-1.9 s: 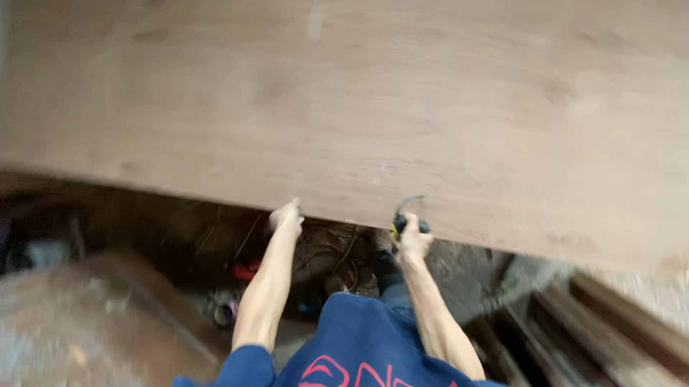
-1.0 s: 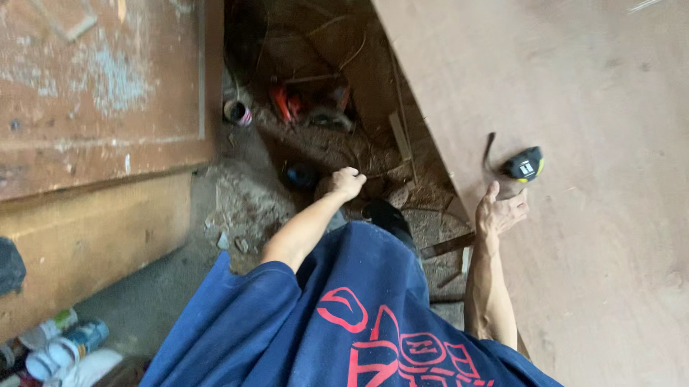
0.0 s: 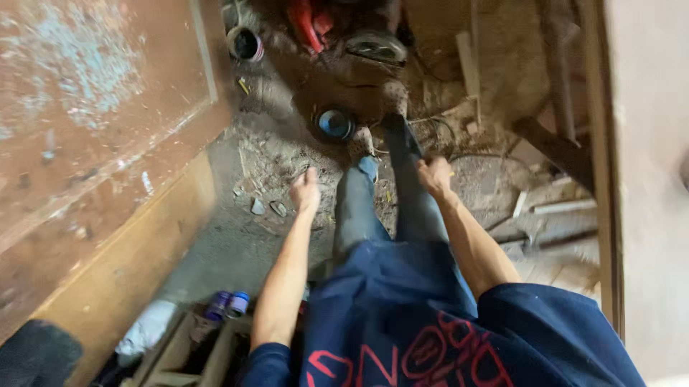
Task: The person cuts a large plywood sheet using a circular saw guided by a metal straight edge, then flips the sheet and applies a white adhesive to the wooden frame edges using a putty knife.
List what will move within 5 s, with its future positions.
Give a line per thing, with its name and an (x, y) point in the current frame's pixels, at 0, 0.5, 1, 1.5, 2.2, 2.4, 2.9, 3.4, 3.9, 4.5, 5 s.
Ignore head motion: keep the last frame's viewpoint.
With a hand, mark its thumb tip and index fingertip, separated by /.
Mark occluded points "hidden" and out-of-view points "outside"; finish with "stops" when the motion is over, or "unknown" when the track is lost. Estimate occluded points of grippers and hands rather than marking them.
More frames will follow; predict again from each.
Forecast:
red and grey circular saw: (376, 38) (376, 38) (376, 38) (377, 24) (430, 122) (441, 194) (483, 322) (568, 367) outside outside outside
round blue and black disc: (334, 124) (334, 124) (307, 114) (308, 79) (304, 95) stops
left hand: (312, 166)/(317, 174) (347, 138)/(352, 143) (333, 157)/(338, 162) (320, 91)/(330, 96) (322, 183)/(322, 190) (325, 174)/(328, 181) (300, 250)/(296, 257) (368, 274)/(365, 276) (437, 286)/(424, 279) (498, 263)/(469, 254) (405, 166)/(422, 173)
right hand: (420, 156)/(424, 152) (356, 120)/(365, 112) (322, 114)/(327, 111) outside/(374, 3) (415, 125)/(419, 124) (426, 195)/(433, 188) (445, 315)/(457, 291) (514, 358)/(526, 330) outside outside outside

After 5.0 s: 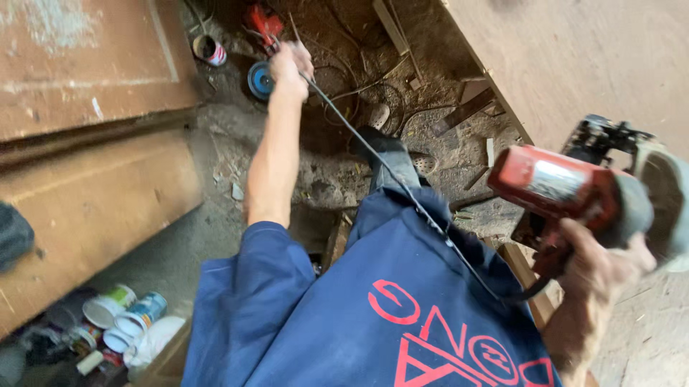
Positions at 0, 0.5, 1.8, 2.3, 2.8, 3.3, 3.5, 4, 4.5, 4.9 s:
red and grey circular saw: (592, 199) (450, 137) outside (680, 237) (670, 233) (661, 226) (670, 234) (657, 210) (668, 215) outside
left hand: (281, 39)/(296, 43) outside/(315, 13) outside outside outside outside/(688, 268) outside/(688, 265) outside outside outside
right hand: (571, 217)/(595, 198) (435, 158)/(448, 138) outside outside (645, 292)/(623, 281) (627, 275)/(612, 271) (616, 260)/(631, 277) (591, 243)/(628, 265) (609, 247)/(648, 269) (687, 293)/(683, 297)

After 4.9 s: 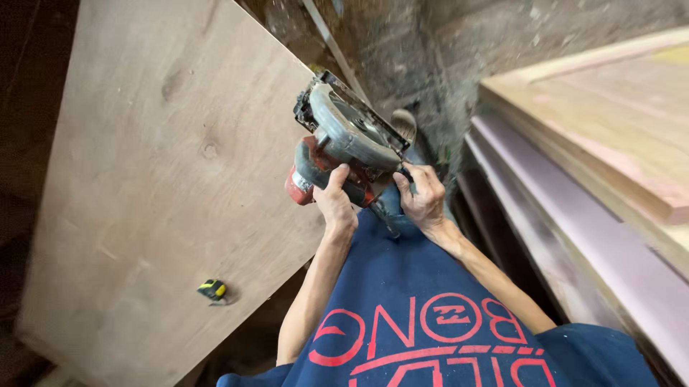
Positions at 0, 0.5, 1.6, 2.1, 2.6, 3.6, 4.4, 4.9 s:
red and grey circular saw: (344, 140) (335, 154) stops
T-shaped wood and metal saw guide: hidden hidden hidden outside outside outside (396, 19) outside
left hand: (344, 166)/(338, 155) (341, 187)/(314, 182) (415, 31)/(428, 59) outside outside outside (319, 97)/(324, 101) (295, 91)/(286, 94)
right hand: (396, 175)/(406, 165) (390, 181)/(406, 172) (420, 16)/(422, 28) outside outside outside (405, 16)/(406, 41) outside/(297, 7)

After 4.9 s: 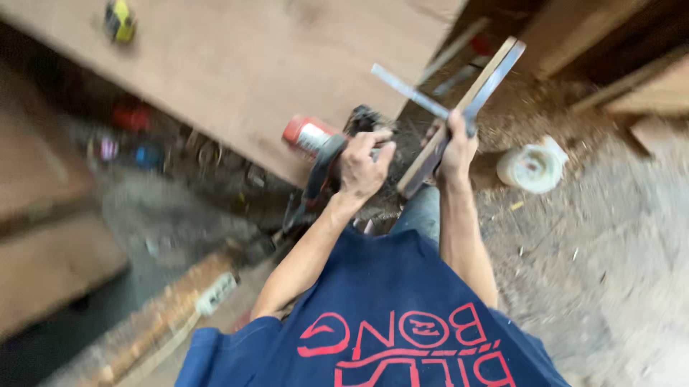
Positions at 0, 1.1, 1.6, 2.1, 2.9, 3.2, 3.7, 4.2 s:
red and grey circular saw: (336, 148) (343, 145) (339, 153) (384, 68) outside outside outside outside
T-shaped wood and metal saw guide: (461, 118) (321, 18) stops
left hand: (390, 144)/(386, 135) (292, 160)/(296, 155) (290, 153)/(288, 148) (287, 112)/(282, 106) (385, 121)/(382, 114) (385, 126)/(380, 114) (387, 131)/(382, 111) (387, 134)/(381, 107)
right hand: (456, 114)/(446, 120) (314, 161)/(325, 147) (306, 153)/(334, 148) (369, 52)/(392, 43) outside outside outside outside

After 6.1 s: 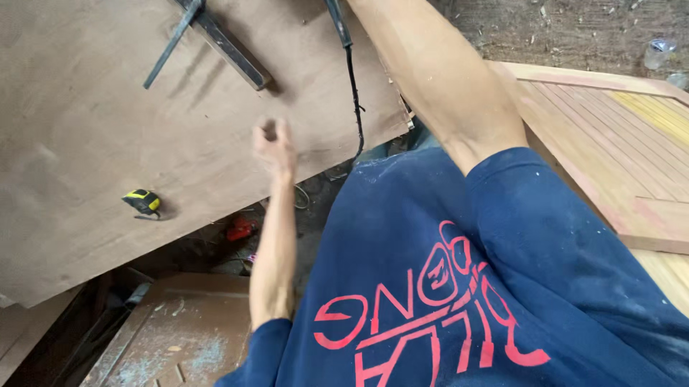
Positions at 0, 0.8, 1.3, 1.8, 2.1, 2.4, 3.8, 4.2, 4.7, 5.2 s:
red and grey circular saw: hidden hidden (330, 12) outside outside outside outside outside stops
T-shaped wood and metal saw guide: (205, 22) (238, 50) (247, 58) (237, 69) (197, 84) (153, 88) outside outside outside outside
small wood scrap: (405, 111) (405, 111) (405, 111) (409, 121) (437, 84) (482, 25) hidden hidden hidden hidden
left hand: (281, 120)/(272, 121) (290, 102)/(283, 108) (306, 113)/(301, 115) (277, 127)/(278, 128) (247, 153)/(256, 151) (257, 175)/(254, 172) outside outside outside outside

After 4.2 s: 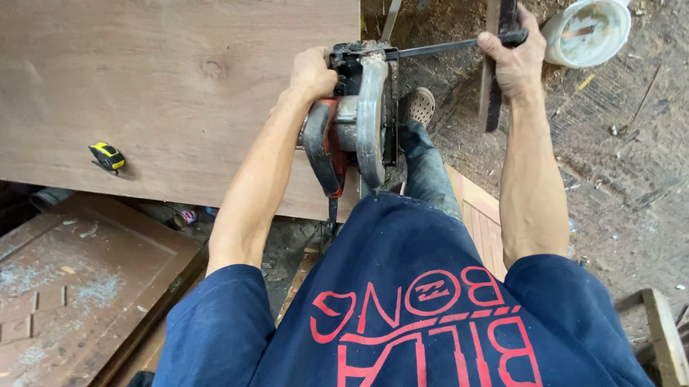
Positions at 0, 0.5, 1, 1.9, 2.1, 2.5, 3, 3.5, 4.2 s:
red and grey circular saw: (353, 120) (350, 122) (354, 122) (351, 120) (352, 119) (351, 119) (354, 119) (354, 122) (321, 147)
T-shaped wood and metal saw guide: (500, 43) (446, 50) (447, 43) (445, 44) (445, 44) (444, 43) (432, 44) (395, 42) (356, 75)
left hand: (327, 74)/(333, 59) (327, 78)/(330, 57) (335, 60)/(328, 68) (338, 70)/(328, 57) (335, 56)/(323, 74) (336, 63)/(320, 74) (342, 66)/(326, 68) (338, 50)/(327, 66) (271, 86)/(279, 96)
right hand: (476, 40)/(507, 6) (423, 45)/(457, 14) (423, 45)/(457, 14) (422, 45)/(455, 11) (422, 45)/(455, 11) (422, 45)/(454, 12) (414, 44)/(443, 17) (391, 39)/(409, 23) (317, 162)/(343, 141)

